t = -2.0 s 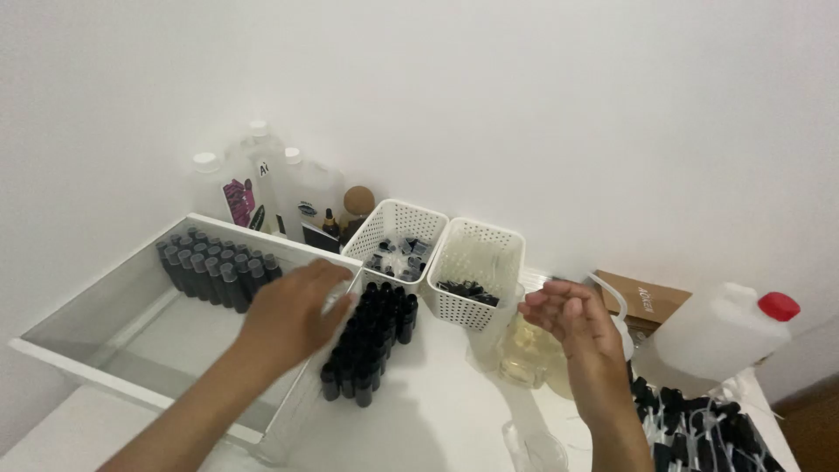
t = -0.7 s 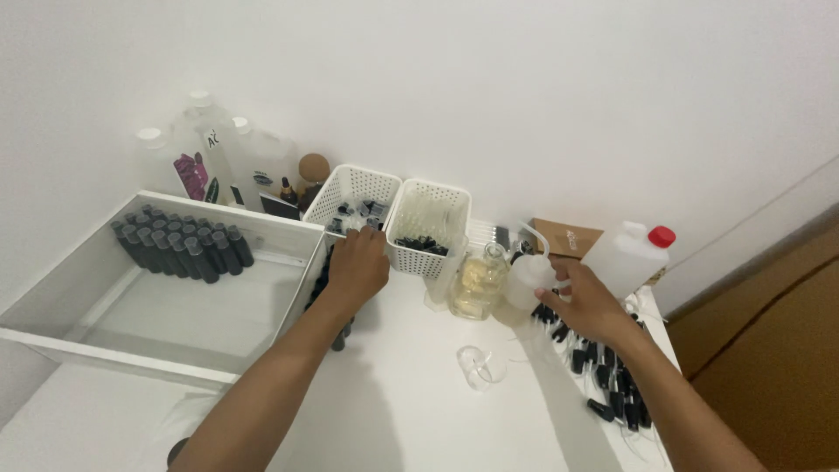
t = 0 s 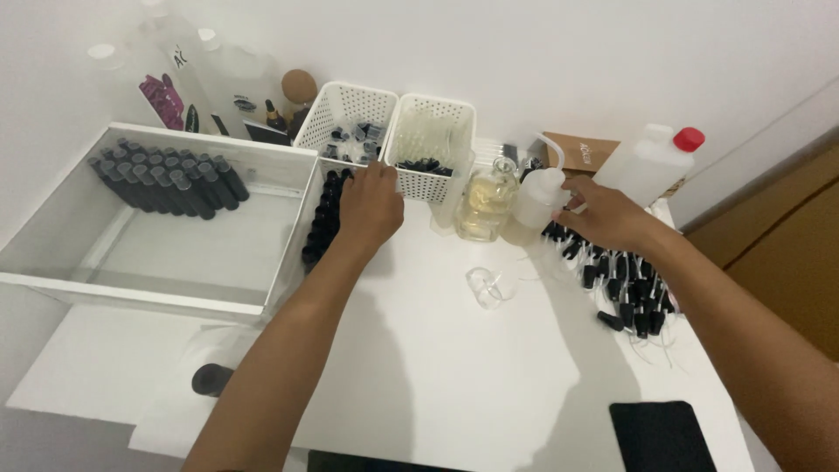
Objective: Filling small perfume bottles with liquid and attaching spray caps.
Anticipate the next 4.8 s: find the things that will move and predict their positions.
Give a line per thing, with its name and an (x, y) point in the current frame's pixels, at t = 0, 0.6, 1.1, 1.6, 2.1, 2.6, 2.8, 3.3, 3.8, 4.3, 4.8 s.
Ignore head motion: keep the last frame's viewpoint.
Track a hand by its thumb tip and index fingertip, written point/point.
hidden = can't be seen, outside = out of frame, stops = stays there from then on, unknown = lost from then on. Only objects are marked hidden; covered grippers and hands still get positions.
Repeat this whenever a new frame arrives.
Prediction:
plastic graduated cylinder: (454, 191) (454, 191) (454, 191) (454, 191) (454, 191) (454, 191) (454, 191) (454, 191) (452, 188) (435, 208) (436, 207)
left hand: (396, 194)/(390, 179) (385, 178)/(386, 162) (392, 169)/(405, 156) (413, 129)/(412, 126) (348, 126)/(351, 125) (338, 152)/(339, 144) (341, 150)/(342, 143) (385, 137)/(386, 142) (448, 202)/(442, 193) (429, 234)/(423, 229) (429, 241)/(422, 218)
right hand: (553, 213)/(565, 188) (548, 215)/(568, 182) (544, 216)/(570, 178) (561, 235)/(572, 237) (568, 248)/(572, 249) (568, 259)/(567, 258) (563, 266)/(564, 263) (516, 210)/(526, 180) (482, 209)/(502, 172) (462, 236)/(500, 194) (471, 235)/(517, 190)

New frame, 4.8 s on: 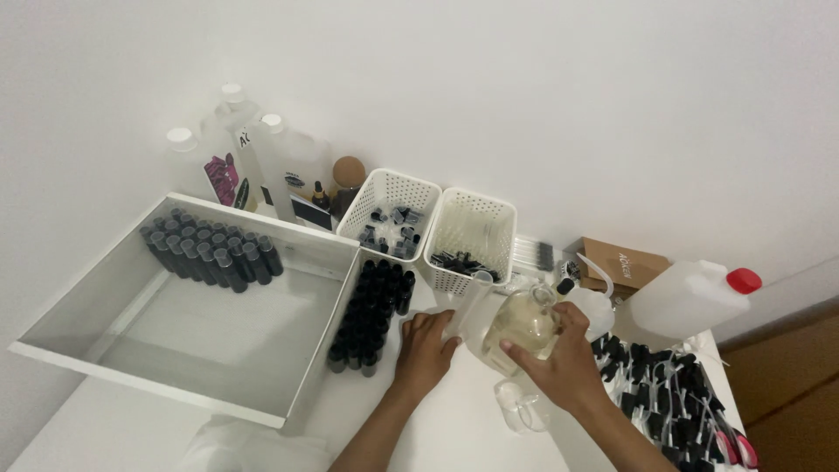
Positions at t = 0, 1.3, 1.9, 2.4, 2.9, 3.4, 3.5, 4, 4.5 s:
glass bottle of yellow perfume: (522, 328) (538, 322) stops
right hand: (507, 351)/(558, 308) (522, 337)/(511, 281) (524, 333)/(510, 279) stops

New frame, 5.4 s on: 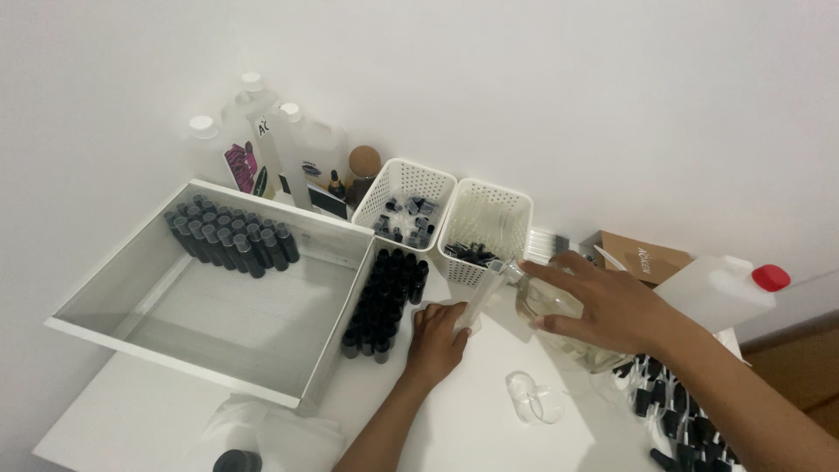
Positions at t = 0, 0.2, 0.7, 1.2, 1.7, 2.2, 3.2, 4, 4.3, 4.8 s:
glass bottle of yellow perfume: (554, 309) (555, 310) (555, 310) (553, 310) (554, 310) (554, 311) (543, 320) (535, 299) stops
right hand: (540, 319)/(522, 270) (539, 319)/(522, 270) (540, 319)/(523, 269) (540, 319)/(523, 269) (541, 319)/(523, 270) (542, 320)/(524, 268) (534, 336)/(530, 275) (533, 312)/(573, 266) (536, 312)/(590, 263) (630, 316)/(673, 289)

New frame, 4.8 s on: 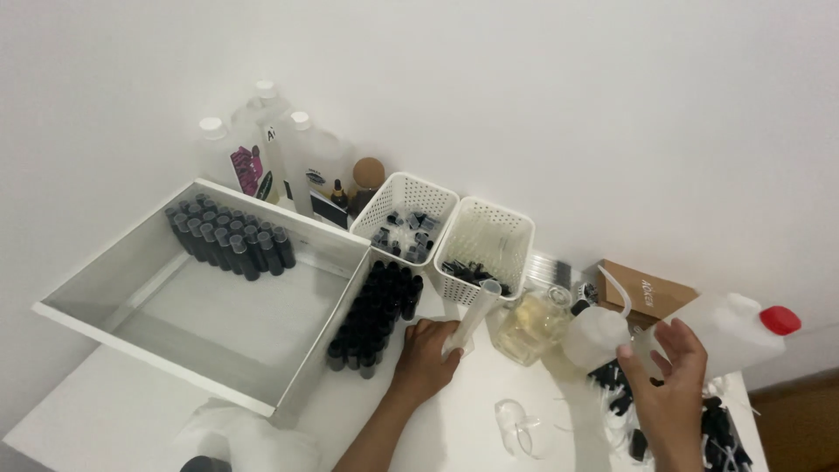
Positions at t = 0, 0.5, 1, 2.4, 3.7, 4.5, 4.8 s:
plastic squeeze bottle with curved spout: (594, 341) (595, 340) (611, 360) (592, 362) stops
right hand: (628, 348)/(674, 323) (561, 347)/(624, 335) (604, 369)/(642, 321) (581, 370)/(608, 330) (588, 371)/(620, 329) stops

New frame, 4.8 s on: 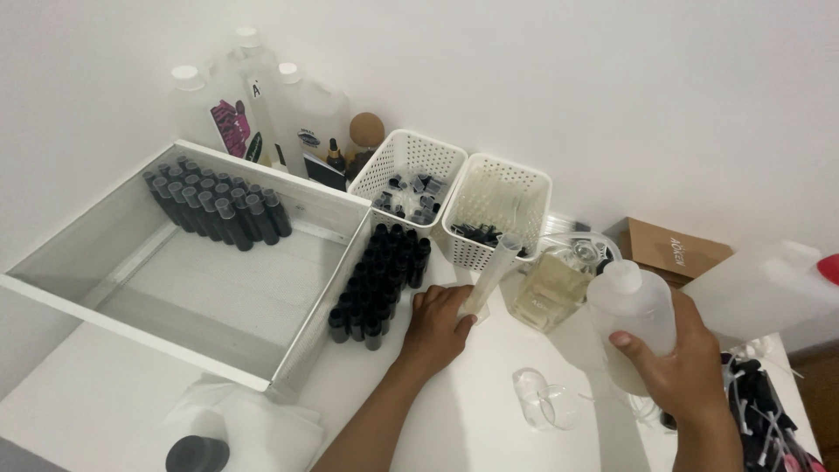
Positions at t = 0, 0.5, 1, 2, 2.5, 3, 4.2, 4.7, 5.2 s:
plastic squeeze bottle with curved spout: (633, 323) (631, 323) (641, 307) (618, 295) stops
plastic graduated cylinder: (489, 277) (489, 278) (488, 279) (490, 269) (490, 269) (493, 273) (606, 279) (597, 276) (543, 288)
small clear glass beaker: (544, 399) (544, 399) (544, 399) (549, 391) (484, 305) (453, 283) (468, 288) stops
left hand: (470, 321)/(474, 293) (471, 320)/(473, 293) (470, 317)/(471, 284) (461, 299)/(468, 289) (489, 324)/(466, 285) (468, 294)/(446, 262) (482, 302)/(462, 274) stops
right hand: (619, 333)/(651, 287) (617, 333)/(648, 288) (623, 315)/(667, 289) (558, 428)/(557, 385) (523, 299)/(532, 273) (491, 283)/(500, 261) (628, 283)/(631, 256) (611, 281)/(615, 260) (552, 302)/(545, 282)

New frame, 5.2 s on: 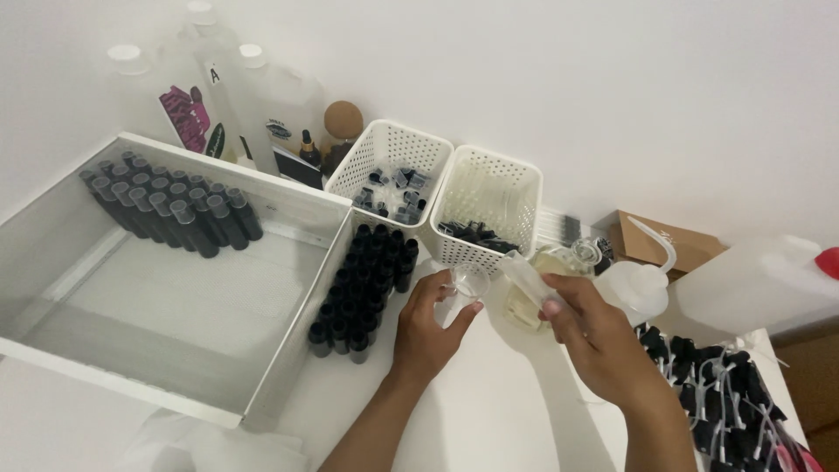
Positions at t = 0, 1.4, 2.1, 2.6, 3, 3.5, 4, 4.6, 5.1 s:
plastic graduated cylinder: (544, 292) (529, 298) (530, 302) (529, 302) (531, 302) (532, 300) (541, 296) stops
right hand: (554, 307)/(543, 284) (540, 311)/(531, 290) (538, 313)/(527, 295) (535, 314)/(524, 299) (538, 313)/(527, 298) (540, 313)/(530, 293) (553, 309)/(542, 288) stops

